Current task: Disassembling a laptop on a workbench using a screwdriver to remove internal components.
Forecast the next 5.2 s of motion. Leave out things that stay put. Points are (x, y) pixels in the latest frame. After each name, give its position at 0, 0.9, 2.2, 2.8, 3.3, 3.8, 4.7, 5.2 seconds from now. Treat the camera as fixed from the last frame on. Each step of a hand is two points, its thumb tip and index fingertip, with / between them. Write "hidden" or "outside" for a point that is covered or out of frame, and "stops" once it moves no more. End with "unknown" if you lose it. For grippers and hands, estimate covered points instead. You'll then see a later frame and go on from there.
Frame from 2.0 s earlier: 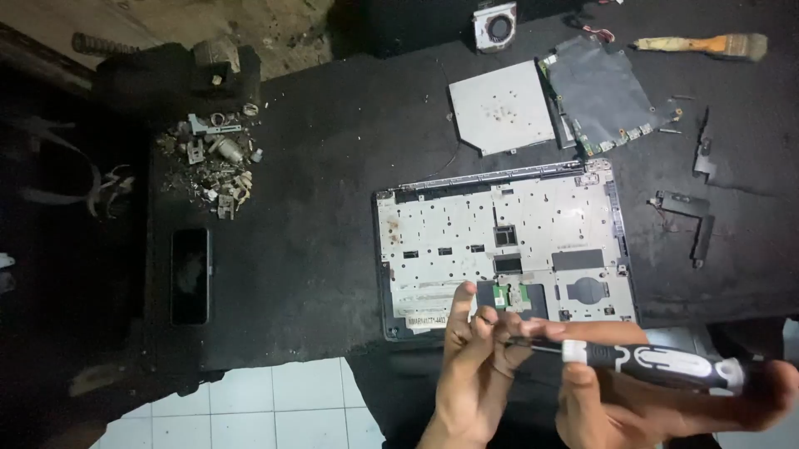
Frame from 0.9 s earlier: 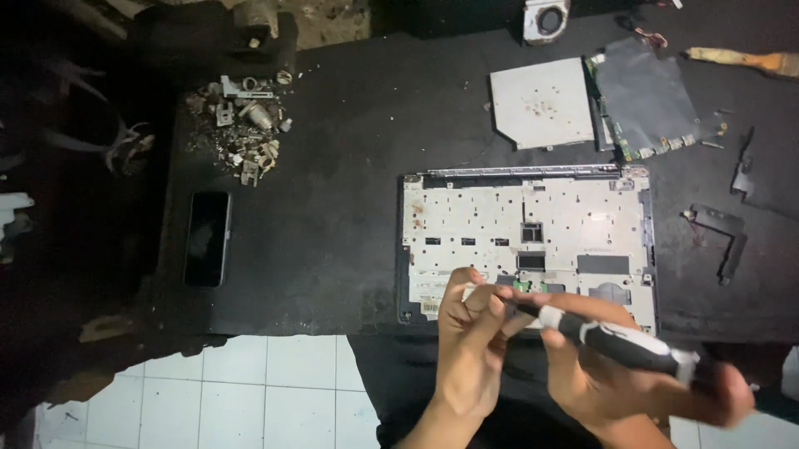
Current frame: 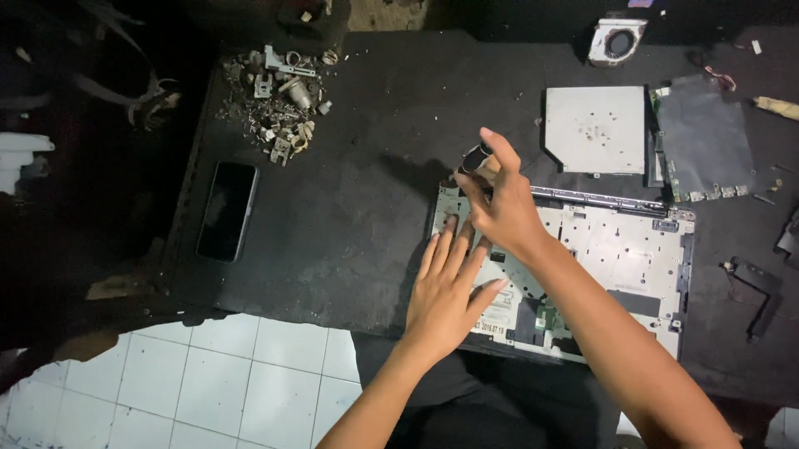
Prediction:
black and white screwdriver: (473, 161) (464, 167) (456, 169) (454, 168) (457, 179) (455, 172) (452, 160) (449, 165)
right hand: (466, 180)/(487, 135) (459, 184)/(465, 141) (453, 185)/(452, 146) (439, 191)/(452, 142) (445, 184)/(439, 146) (461, 189)/(438, 156) (466, 183)/(449, 148) (462, 185)/(447, 153)

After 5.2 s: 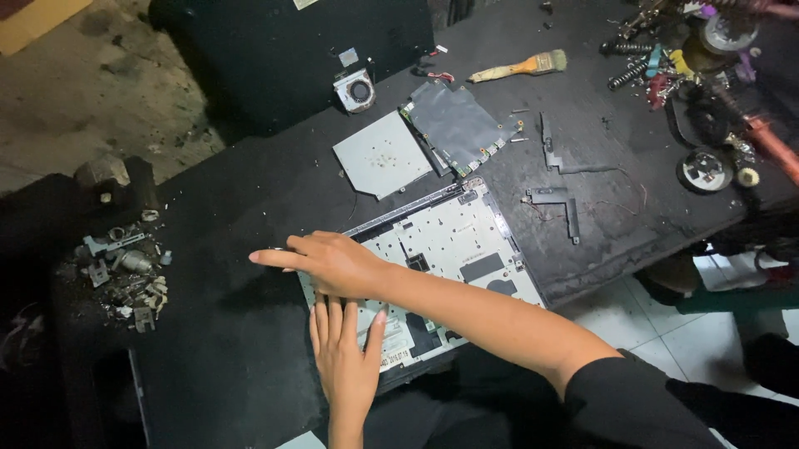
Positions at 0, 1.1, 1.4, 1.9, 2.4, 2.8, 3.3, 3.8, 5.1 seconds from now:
black and white screwdriver: (275, 253) (277, 246) (278, 244) (277, 250) (515, 160) (567, 190) (568, 183) (606, 159) (609, 156)
L-shaped black speaker: (561, 205) (561, 205) (561, 205) (561, 205) (556, 204) (552, 204) (550, 193) (574, 167) (587, 170)
right hand: (306, 258)/(258, 250) (285, 267)/(259, 237) (301, 256)/(255, 242) (295, 263)/(258, 251) (485, 186)/(481, 153) (555, 217)/(562, 181) (561, 207)/(566, 180) (598, 177)/(589, 159) (588, 179)/(604, 166)

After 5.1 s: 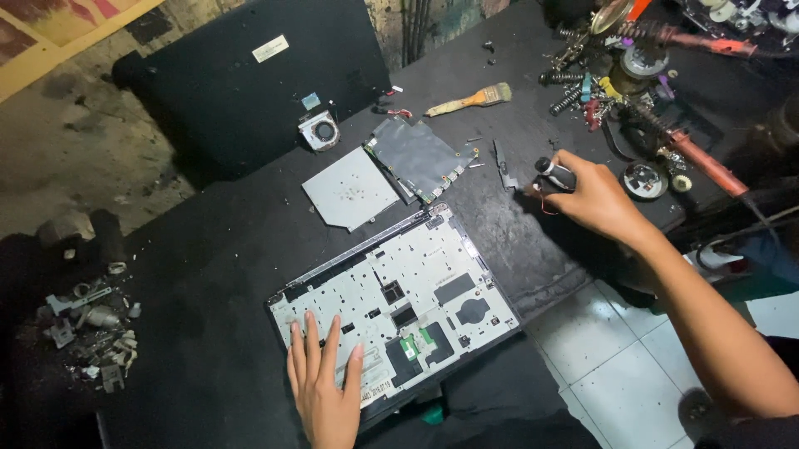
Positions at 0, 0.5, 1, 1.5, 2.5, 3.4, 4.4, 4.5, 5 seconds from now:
black and white screwdriver: (556, 175) (526, 179) (529, 185) (509, 257) (417, 415) (407, 412) (510, 331) (521, 334) (551, 333)
L-shaped black speaker: (539, 188) hidden hidden hidden hidden hidden (483, 339) (489, 341) (511, 340)
long narrow black speaker: (503, 166) (500, 164) (510, 171) (485, 245) (355, 435) (345, 432) (361, 419) stops
left hand: (362, 351)/(336, 318) (366, 346)/(338, 318) (364, 344)/(337, 317) (334, 362)/(331, 338) (300, 440)/(290, 404) (304, 425)/(294, 402) (487, 344)/(467, 317) (490, 340)/(489, 332) (493, 338)/(495, 336)
right hand: (541, 197)/(553, 184) (526, 200)/(522, 176) (527, 205)/(523, 185) (487, 283)/(484, 268) (423, 402)/(388, 396) (427, 389)/(388, 388) (499, 342)/(494, 323) (499, 343)/(500, 330) (524, 339)/(515, 342)

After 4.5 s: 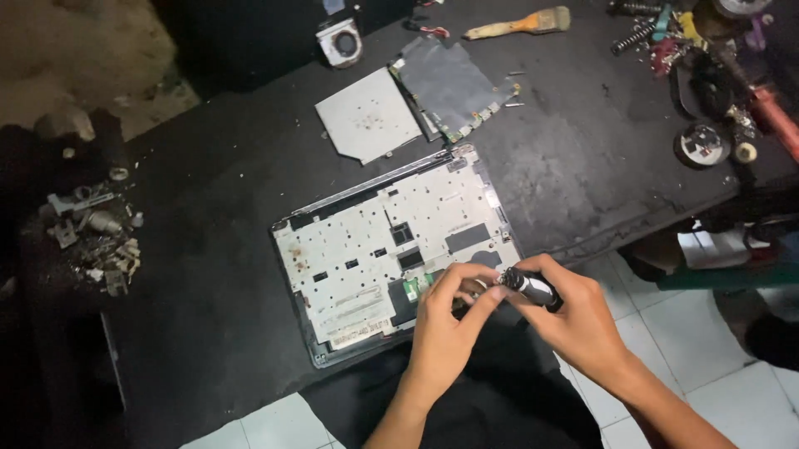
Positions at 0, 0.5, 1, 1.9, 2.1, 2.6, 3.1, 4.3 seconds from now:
black and white screwdriver: (531, 287) (560, 291) (551, 270) (540, 260) (536, 261) (532, 259) stops
L-shaped black speaker: (494, 289) (518, 290) (508, 277) stops
left hand: (499, 288)/(499, 280) (501, 286)/(502, 285) (463, 283)/(474, 269) (457, 286)/(475, 279) (457, 287)/(479, 282) (479, 300)/(482, 280) (479, 297)/(481, 274) (479, 292)/(485, 281)
right hand: (505, 292)/(509, 280) (533, 291)/(522, 294) (518, 270)/(522, 264) (514, 261)/(526, 240) (514, 260)/(526, 243) (516, 260)/(529, 246) (500, 259)/(522, 250) (509, 257)/(520, 239)

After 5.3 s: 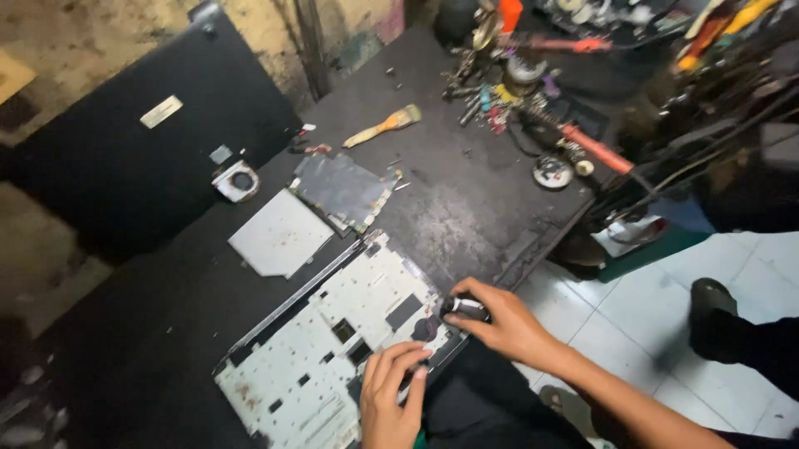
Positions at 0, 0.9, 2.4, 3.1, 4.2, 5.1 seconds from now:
black and white screwdriver: (466, 307) (434, 227) (411, 251) stops
green motherboard with grey film backing: (345, 191) (345, 191) (327, 194) (342, 180) (331, 184) (352, 294)
left hand: (421, 363)/(432, 353) (296, 417)/(299, 408) (302, 410)/(302, 399) (297, 408)/(299, 398) (298, 412)/(299, 399) (339, 345)/(307, 318)
right hand: (448, 321)/(450, 300) (427, 238)/(420, 210) (345, 185)/(350, 184) (289, 211)/(278, 210) (346, 172)/(358, 157) (390, 312)/(385, 309)

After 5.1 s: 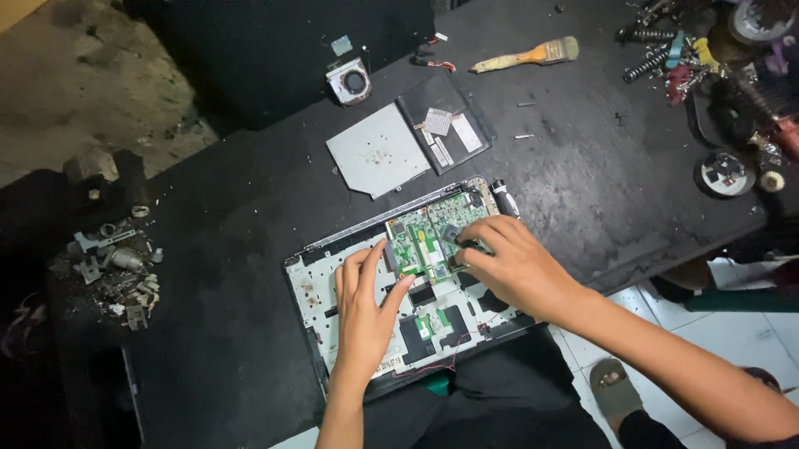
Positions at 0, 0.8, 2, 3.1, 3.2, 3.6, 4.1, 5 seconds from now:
green motherboard with grey film backing: (437, 234) (443, 238) (446, 238) (458, 235) (458, 233) (470, 237) (444, 234) (442, 227)
left hand: (410, 280)/(386, 243) (410, 278)/(388, 248) (411, 273)/(386, 244) (480, 277)/(476, 230) (477, 274)/(473, 230) (465, 264)/(468, 233) (493, 264)/(509, 242) (506, 257)/(519, 251)
right hand: (469, 266)/(468, 262) (494, 248)/(492, 228) (512, 256)/(505, 237) (528, 285)/(515, 284) (526, 288)/(514, 285) (526, 292)/(515, 289) (749, 169)/(714, 119) (520, 285)/(512, 282)

